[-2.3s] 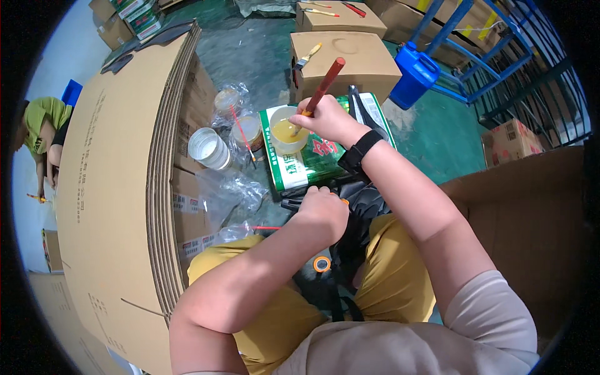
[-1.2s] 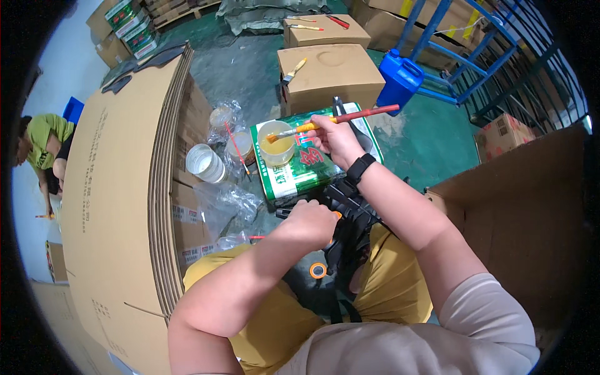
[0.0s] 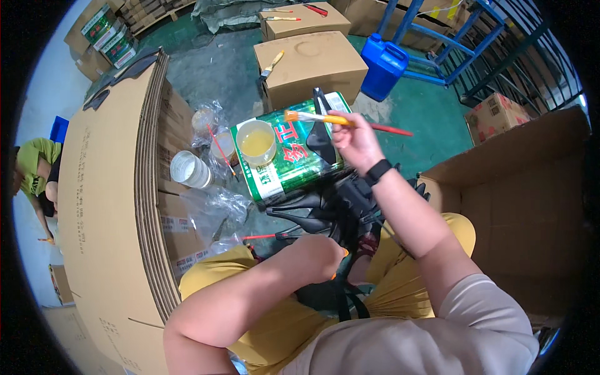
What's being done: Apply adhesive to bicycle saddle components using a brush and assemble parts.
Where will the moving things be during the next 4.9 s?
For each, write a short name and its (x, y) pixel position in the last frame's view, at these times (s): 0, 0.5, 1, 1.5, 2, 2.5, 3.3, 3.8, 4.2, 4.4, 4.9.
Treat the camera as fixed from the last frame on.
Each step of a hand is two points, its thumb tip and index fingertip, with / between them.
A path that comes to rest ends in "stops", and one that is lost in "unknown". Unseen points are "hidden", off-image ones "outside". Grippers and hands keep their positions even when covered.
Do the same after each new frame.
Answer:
red and yellow handled brush: (347, 122) (372, 149) (363, 130) (358, 139) (383, 140) (374, 132) (400, 138) (399, 147) (392, 151) (403, 151) (402, 142)
left hand: (333, 264)/(332, 259) (322, 262)/(323, 252) (315, 260)/(326, 247) (315, 261)/(322, 247) (318, 260)/(321, 248) (319, 260)/(325, 246) (317, 260)/(328, 244) (316, 257)/(327, 239) stops
right hand: (345, 113)/(332, 113) (346, 154)/(344, 156) (335, 130)/(333, 133) (330, 145)/(327, 146) (357, 147)/(353, 149) (350, 132)/(346, 135) (373, 140)/(368, 144) (373, 151)/(370, 157) (367, 149)/(366, 152) (376, 152)/(374, 155) (375, 146)/(373, 150)

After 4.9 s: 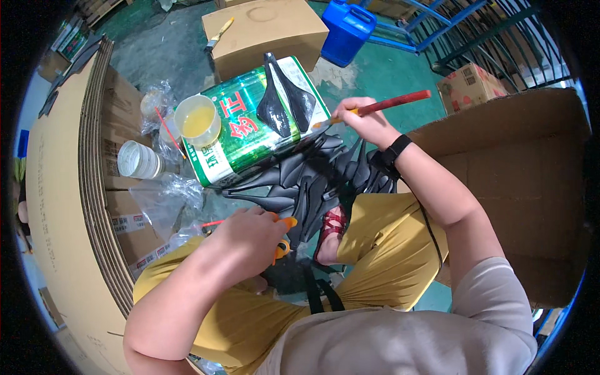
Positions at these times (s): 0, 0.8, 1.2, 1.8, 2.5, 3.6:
red and yellow handled brush: (370, 109) (363, 107) (357, 109) (356, 140) (339, 116) (363, 39)
left hand: (272, 250)/(285, 224) (272, 250)/(285, 223) (279, 275)/(283, 222) (273, 251)/(282, 224) (269, 262)/(279, 225) (254, 244)/(261, 215)
right hand: (338, 113)/(336, 118) (338, 107)/(336, 104) (336, 106)/(333, 98) (344, 137)/(340, 135) (327, 114)/(323, 110) (340, 34)/(331, 39)

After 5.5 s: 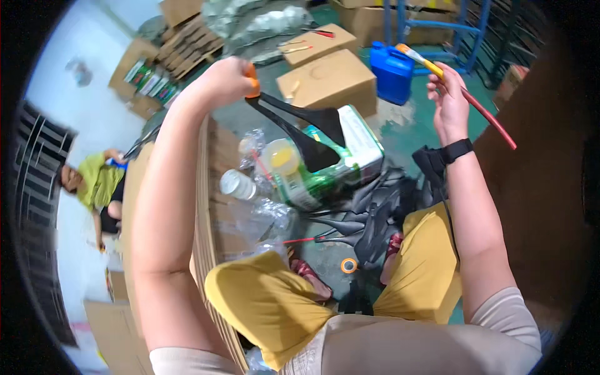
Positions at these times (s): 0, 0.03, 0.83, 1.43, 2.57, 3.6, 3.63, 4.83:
red and yellow handled brush: (455, 84) (454, 84) (384, 64) (402, 61) (405, 67) stops
black forked saddle piece: (302, 127) (288, 127) (129, 314) (141, 328) (145, 329) stops
left hand: (249, 90)/(247, 88) (231, 93)/(230, 95) (150, 335)/(149, 332) (151, 341)/(151, 339) (154, 339)/(156, 337) (158, 344)/(157, 347) stops
right hand: (446, 69)/(436, 64) (445, 69)/(435, 64) (374, 57)/(365, 56) (416, 62)/(410, 55) (414, 65)/(408, 56) (413, 70)/(408, 59) stops

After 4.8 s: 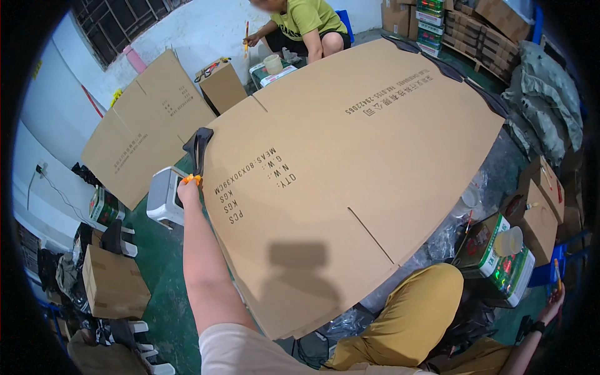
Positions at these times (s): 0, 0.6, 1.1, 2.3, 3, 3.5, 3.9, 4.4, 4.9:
red and yellow handled brush: (560, 286) (559, 288) (560, 285) hidden hidden (571, 273) (566, 275) (563, 267) (560, 271)
black forked saddle piece: (198, 150) (196, 153) (189, 160) (499, 213) (346, 110) (188, 146) (195, 143) (200, 140) (200, 141)
left hand: (195, 180)/(192, 176) (190, 184)/(192, 179) (178, 193)/(183, 189) (436, 249)/(442, 222) (300, 184)/(303, 176) (194, 172)/(196, 166) (197, 162)/(198, 160) (191, 166)/(196, 165) (195, 168)/(198, 166)
right hand: (560, 293)/(564, 284) (562, 294)/(563, 286) (561, 292)/(564, 283) (568, 277)/(563, 271) unknown

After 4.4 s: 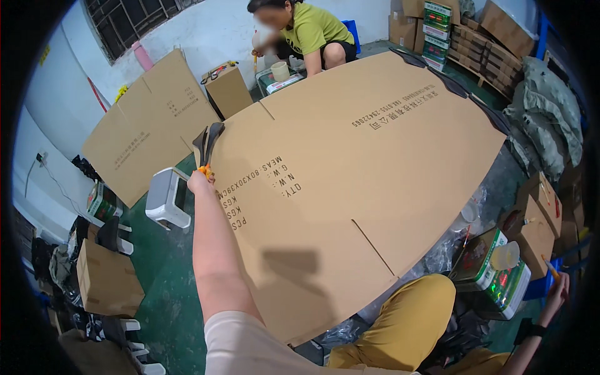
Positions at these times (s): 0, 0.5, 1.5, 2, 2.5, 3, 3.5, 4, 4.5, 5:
red and yellow handled brush: (560, 280) (556, 285) (548, 287) (548, 288) (555, 291) (566, 280) (562, 295) (563, 292) (560, 292) (485, 347)
black forked saddle piece: (207, 143) (208, 144) (205, 146) (205, 148) (210, 160) (265, 201) (268, 219) (265, 221) (262, 250) (262, 250)
left hand: (196, 169)/(201, 167) (200, 171)/(203, 169) (205, 168)/(209, 171) (207, 168)/(208, 174) (201, 188)/(206, 184) (242, 223)/(252, 219) (245, 255)/(249, 248) (239, 266)/(244, 262) (247, 282)/(227, 256) (256, 290)/(233, 266)
right hand: (566, 276)/(560, 276) (560, 279)/(555, 279) (554, 281)/(549, 280) (552, 280)/(546, 281) (558, 280)/(554, 277) (569, 277)/(565, 261) (565, 290)/(559, 280) unknown

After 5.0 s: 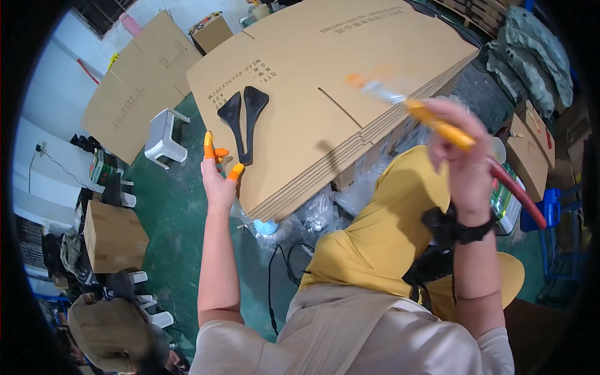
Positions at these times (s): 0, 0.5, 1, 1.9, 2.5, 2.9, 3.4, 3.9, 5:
red and yellow handled brush: (459, 139) (298, 152) (298, 167) (300, 169) (319, 127) (314, 140) (320, 122) (318, 122) (360, 83)
black forked saddle piece: (244, 120) (244, 120) (244, 120) (244, 120) (244, 105) stops
left hand: (239, 169)/(217, 144) (247, 175)/(215, 146) (222, 181)/(208, 157) (206, 179)/(201, 164) (218, 172)/(212, 157) (238, 158)/(235, 146) (211, 149)/(233, 134) (225, 145)/(229, 133) (260, 148)/(247, 128)
right hand: (481, 134)/(427, 103) (262, 156)/(265, 153) (269, 168)/(268, 164) (277, 170)/(270, 167) (295, 123)/(290, 125) (292, 138)/(285, 133) (299, 119)/(291, 117) (294, 119)/(287, 122) (348, 70)/(334, 73)

